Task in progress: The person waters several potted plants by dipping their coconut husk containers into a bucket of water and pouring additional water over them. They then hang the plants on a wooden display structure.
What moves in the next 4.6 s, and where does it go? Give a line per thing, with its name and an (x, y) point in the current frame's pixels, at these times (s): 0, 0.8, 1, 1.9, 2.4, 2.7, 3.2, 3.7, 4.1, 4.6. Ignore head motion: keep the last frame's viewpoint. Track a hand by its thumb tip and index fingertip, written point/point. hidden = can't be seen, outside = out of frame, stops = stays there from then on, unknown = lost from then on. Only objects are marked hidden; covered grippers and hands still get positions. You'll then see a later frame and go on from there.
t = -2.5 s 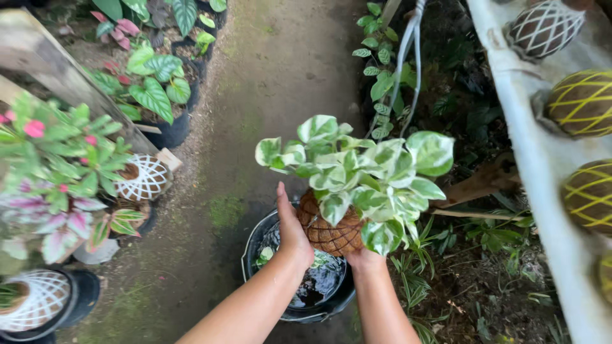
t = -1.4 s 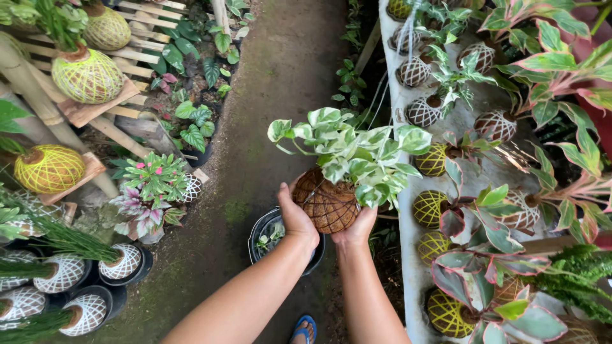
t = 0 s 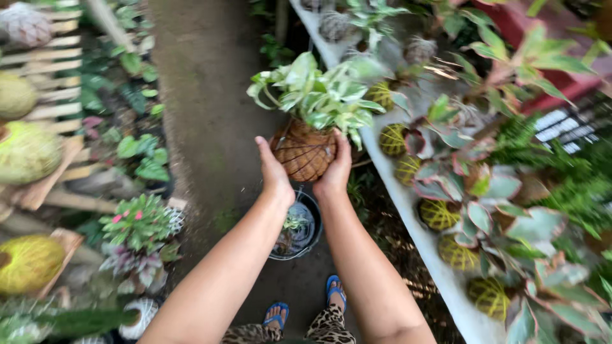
bushy variegated pothos in dark coconut husk ball: (305, 140) outside outside hidden hidden hidden hidden hidden hidden hidden
left hand: (257, 139)/(281, 133) outside outside unknown
right hand: (342, 135)/(328, 125) outside outside unknown

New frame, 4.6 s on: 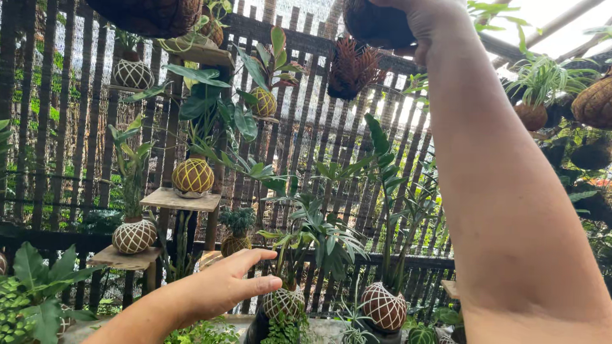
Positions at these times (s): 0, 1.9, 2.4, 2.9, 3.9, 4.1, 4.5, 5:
bushy variegated pothos in dark coconut husk ball: (381, 19) (393, 26) hidden hidden hidden hidden hidden hidden
long trailing pothos in coconut husk ball: (595, 102) (595, 102) (595, 102) (595, 102) (561, 90) (563, 82) (501, 161) outside
left hand: (280, 281)/(276, 257) (269, 295)/(273, 270) (316, 235)/(311, 210) (371, 256)/(384, 254) (528, 271)/(519, 232) (518, 280)/(503, 242) (482, 310)/(458, 264) outside
right hand: outside (401, 5)/(419, 16) unknown

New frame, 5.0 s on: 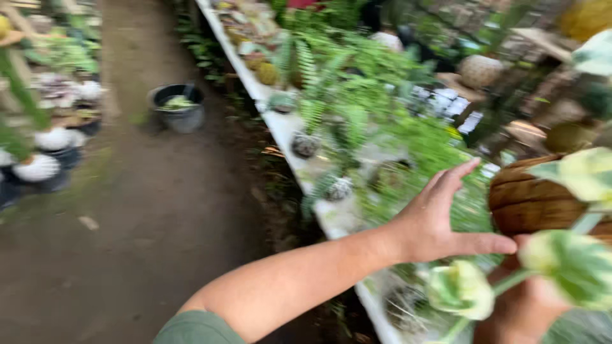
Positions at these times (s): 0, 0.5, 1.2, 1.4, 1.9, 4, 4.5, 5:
long trailing pothos in coconut husk ball: (545, 201) (192, 117) (116, 47) (120, 41) (144, 73) (186, 120) (185, 123) (181, 126)
left hand: (500, 251)/(468, 165) (214, 148)/(172, 110) (133, 64)/(117, 57) (135, 58)/(110, 45) (155, 83)/(132, 74) (186, 129)/(176, 122) stops
right hand: (518, 236)/outside (193, 153)/(234, 124) (197, 87)/(192, 92) (192, 91)/(192, 95) (187, 100)/(196, 98) unknown

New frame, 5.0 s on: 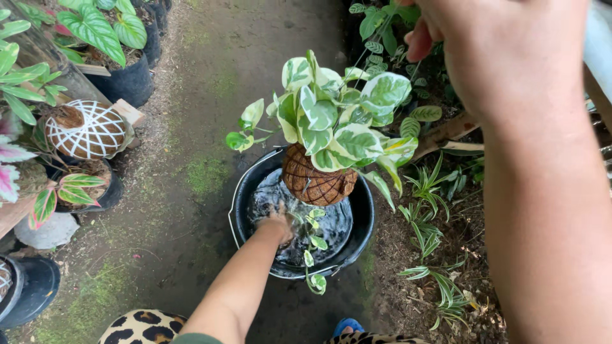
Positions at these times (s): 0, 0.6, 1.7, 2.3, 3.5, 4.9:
long trailing pothos in coconut husk ball: (290, 226) (291, 252) stops
variegated pothos in coconut husk ball with wire hanger: hidden (319, 174) (323, 190) (312, 173) (323, 189) (309, 186)
left hand: (298, 235)/(283, 195) (312, 194)/(293, 142) (331, 194)/(305, 157) (317, 174)/(291, 148) (333, 196)/(304, 164) (319, 186)/(297, 162)

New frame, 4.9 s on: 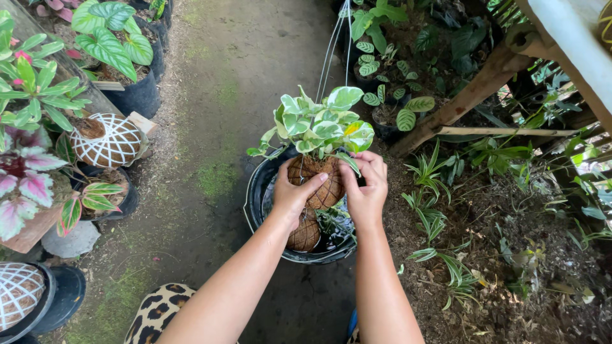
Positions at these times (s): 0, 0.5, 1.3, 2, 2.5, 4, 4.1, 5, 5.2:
left hand: (325, 177)/(301, 158) (326, 182)/(303, 156) (292, 156)/(304, 160) (288, 168)/(293, 167) (278, 170)/(289, 166) (279, 161)/(307, 153) (280, 157)/(305, 148) (275, 156)/(312, 153) (276, 153)/(306, 150)
right hand: (343, 170)/(346, 163) (324, 197)/(350, 159) (309, 203)/(325, 159) (350, 169)/(331, 159) (346, 164)/(321, 156) (363, 157)/(332, 150) (354, 160)/(330, 153) (355, 153)/(339, 146) (357, 150)/(336, 146)

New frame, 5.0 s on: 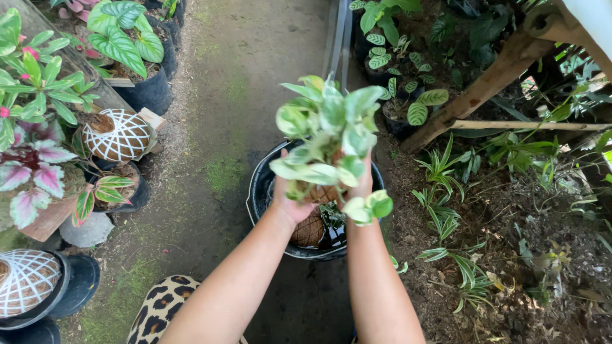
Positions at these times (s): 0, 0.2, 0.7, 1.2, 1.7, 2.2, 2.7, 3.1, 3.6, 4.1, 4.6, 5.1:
variegated pothos in coconut husk ball with wire hanger: (323, 172) (318, 172) (309, 176) (303, 180) (315, 183) (312, 163) (310, 155) (315, 160) (314, 159) (313, 158) (309, 159) (304, 156)
left hand: (280, 151)/(318, 148) (281, 148)/(313, 145) (268, 155)/(300, 150) (268, 161)/(298, 157) (280, 173)/(307, 167) (276, 157)/(301, 152) (273, 153)/(302, 148) (278, 156)/(304, 152) (289, 161)/(293, 159) (285, 161)/(286, 160) (284, 163)/(281, 163) (279, 160)/(282, 157)
right hand: (362, 148)/(347, 141) (365, 145)/(343, 141) (293, 230)/(294, 216) (303, 211)/(297, 207) (349, 162)/(332, 157) (349, 176)/(349, 169) (323, 177)/(328, 173) (400, 180)/(409, 178) (321, 170)/(325, 165) (336, 175)/(340, 176) (338, 172)/(339, 174) (320, 173)/(323, 166)

